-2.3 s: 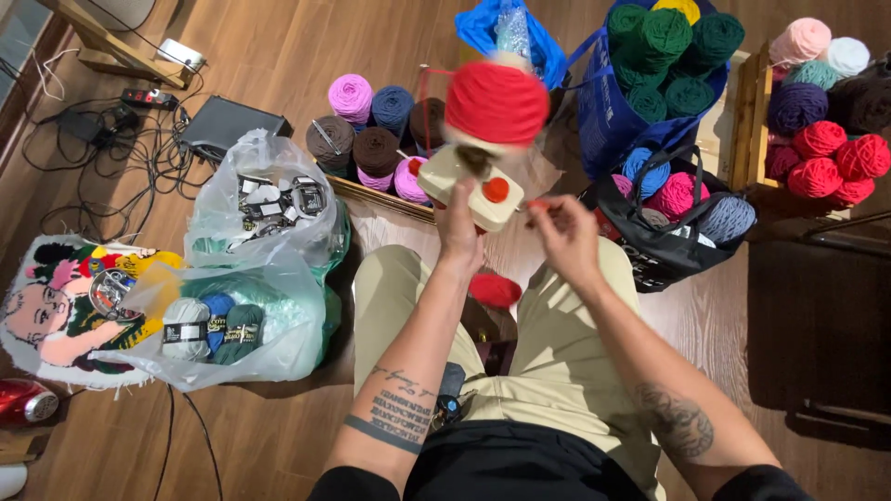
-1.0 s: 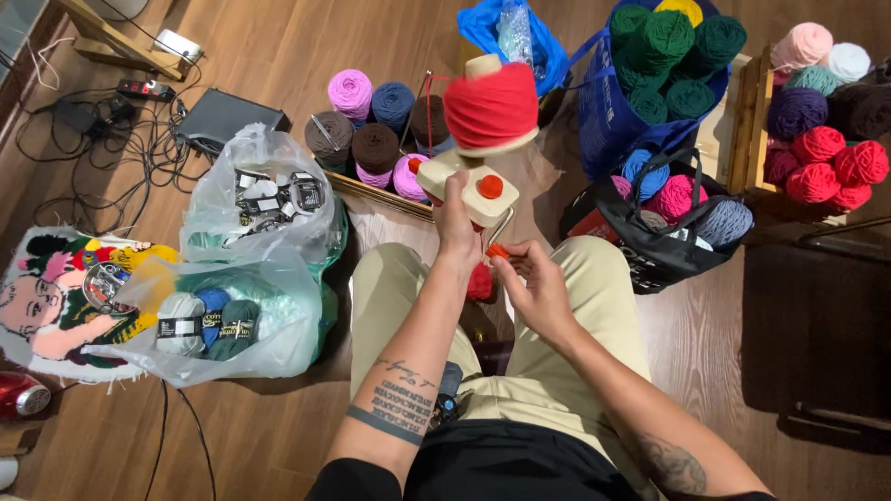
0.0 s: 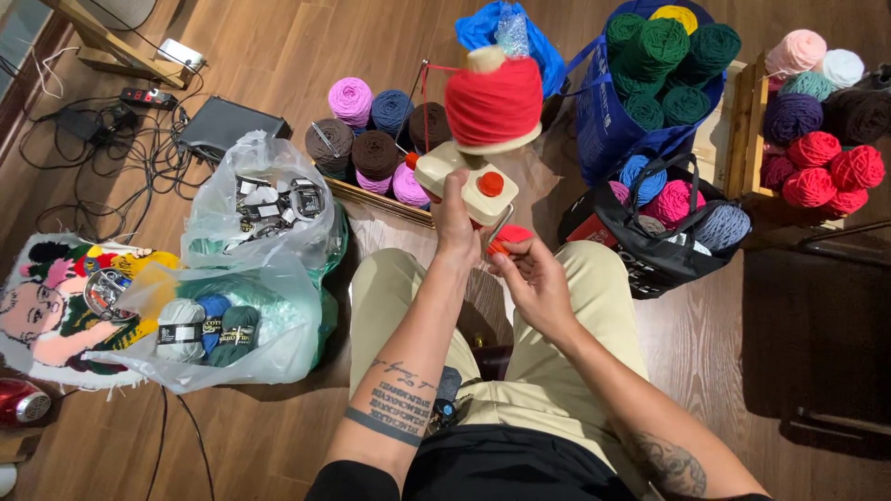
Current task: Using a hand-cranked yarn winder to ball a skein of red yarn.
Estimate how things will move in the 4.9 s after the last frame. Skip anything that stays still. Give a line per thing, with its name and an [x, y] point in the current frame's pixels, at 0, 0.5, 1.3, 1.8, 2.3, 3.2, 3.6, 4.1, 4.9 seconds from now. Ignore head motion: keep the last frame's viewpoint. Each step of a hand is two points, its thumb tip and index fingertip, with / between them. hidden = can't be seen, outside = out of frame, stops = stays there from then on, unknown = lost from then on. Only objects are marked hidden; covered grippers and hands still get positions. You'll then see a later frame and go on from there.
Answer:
cream hand-cranked yarn winder with red yarn cake: [479, 150] [484, 155] [487, 149] [486, 147] [481, 138] [474, 81] [433, 87] [425, 99] [442, 93]
loose red yarn skein: [512, 237] [512, 237] [512, 237] [512, 237] [512, 237] [457, 243] [438, 245] [441, 251] [486, 220]
left hand: [465, 172]/[454, 167] [475, 184]/[459, 176] [474, 179]/[466, 171] [475, 165]/[462, 159] [465, 165]/[458, 161] [430, 105]/[455, 87] [385, 111]/[413, 88] [377, 122]/[405, 103] [400, 112]/[428, 92]
right hand: [495, 256]/[502, 243] [561, 191]/[569, 178] [571, 184]/[580, 172] [500, 259]/[508, 241] [523, 220]/[532, 207] [432, 271]/[454, 215] [428, 257]/[447, 248] [459, 247]/[460, 247] [513, 169]/[500, 174]

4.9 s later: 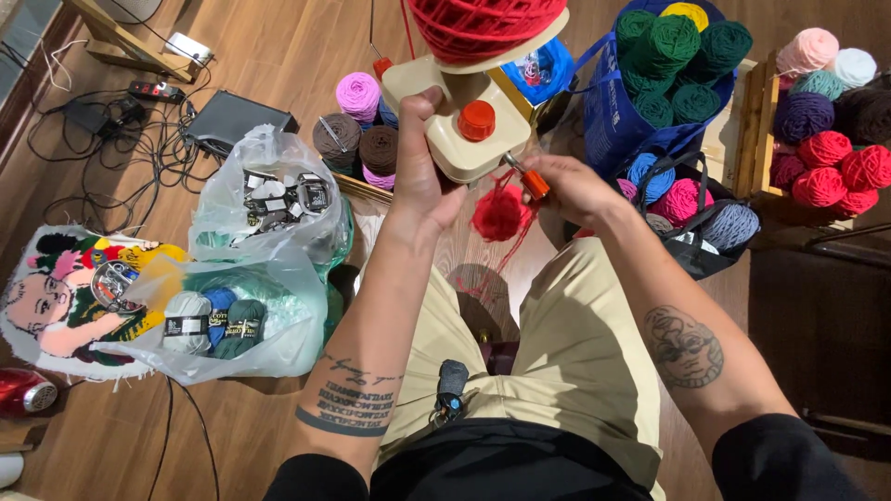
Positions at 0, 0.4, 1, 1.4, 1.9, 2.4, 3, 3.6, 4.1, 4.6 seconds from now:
cream hand-cranked yarn winder with red yarn cake: [466, 84] [468, 64] [493, 56] [461, 51] [458, 90] [458, 95] [458, 108] [466, 146] [463, 147] [482, 146]
loose red yarn skein: [501, 214] [496, 235] [482, 276] [482, 276] [528, 229] [510, 221] [482, 266] [482, 266] [482, 266] [517, 214]
left hand: [424, 102]/[451, 83] [424, 82]/[448, 60] [451, 55]/[485, 27] [418, 52]/[451, 17] [413, 107]/[435, 89] [421, 115]/[446, 93] [435, 122]/[447, 114] [459, 172]/[451, 170] [450, 167]/[441, 167] [458, 164]/[468, 167]
right hand: [531, 163]/[517, 168] [551, 196]/[555, 198] [485, 250]/[473, 215] [506, 250]/[514, 251] outside/[605, 0] outside/[622, 1] [552, 145]/[525, 177] [540, 198]/[547, 174] [487, 254]/[488, 242] [491, 275]/[489, 250]

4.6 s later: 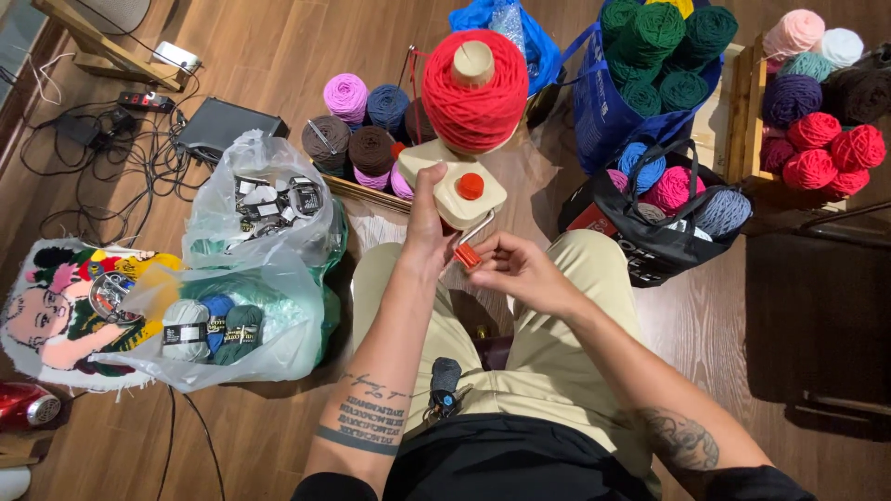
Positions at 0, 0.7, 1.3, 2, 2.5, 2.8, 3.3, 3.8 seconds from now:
cream hand-cranked yarn winder with red yarn cake: [459, 146] [440, 175] [508, 298] [515, 305] stops
loose red yarn skein: [492, 212] [520, 180] [626, 96] [623, 73] [574, 61] [499, 83] [452, 59] [369, 70]
left hand: [437, 165]/[450, 168] [400, 206]/[430, 188] [479, 288]/[485, 275] [484, 312]/[484, 280] [448, 199]/[449, 191] [478, 62]/[483, 94] [413, 23]/[447, 43] [345, 29]/[385, 47]
right hand: [474, 274]/[472, 250] [501, 188]/[519, 174] [619, 103]/[635, 76] [613, 78]/[626, 46] [559, 88]/[562, 44] [480, 154]/[484, 62] [462, 142]/[468, 114] [568, 100]/[560, 115]

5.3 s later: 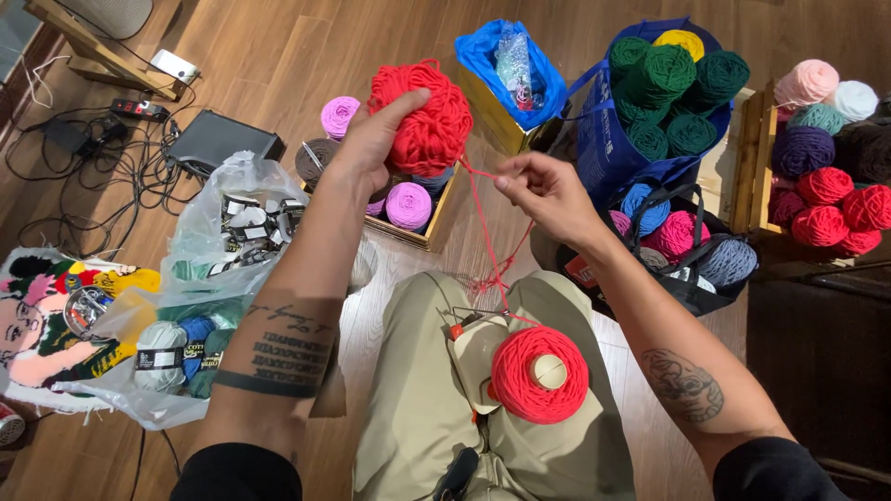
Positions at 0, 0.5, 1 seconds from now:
loose red yarn skein: [420, 118] [488, 131] [483, 145]
left hand: [419, 96]/[419, 95] [466, 99]/[470, 108] [472, 157]/[462, 124]
right hand: [501, 186]/[497, 172] [496, 156]/[494, 133] [510, 142]/[514, 164]

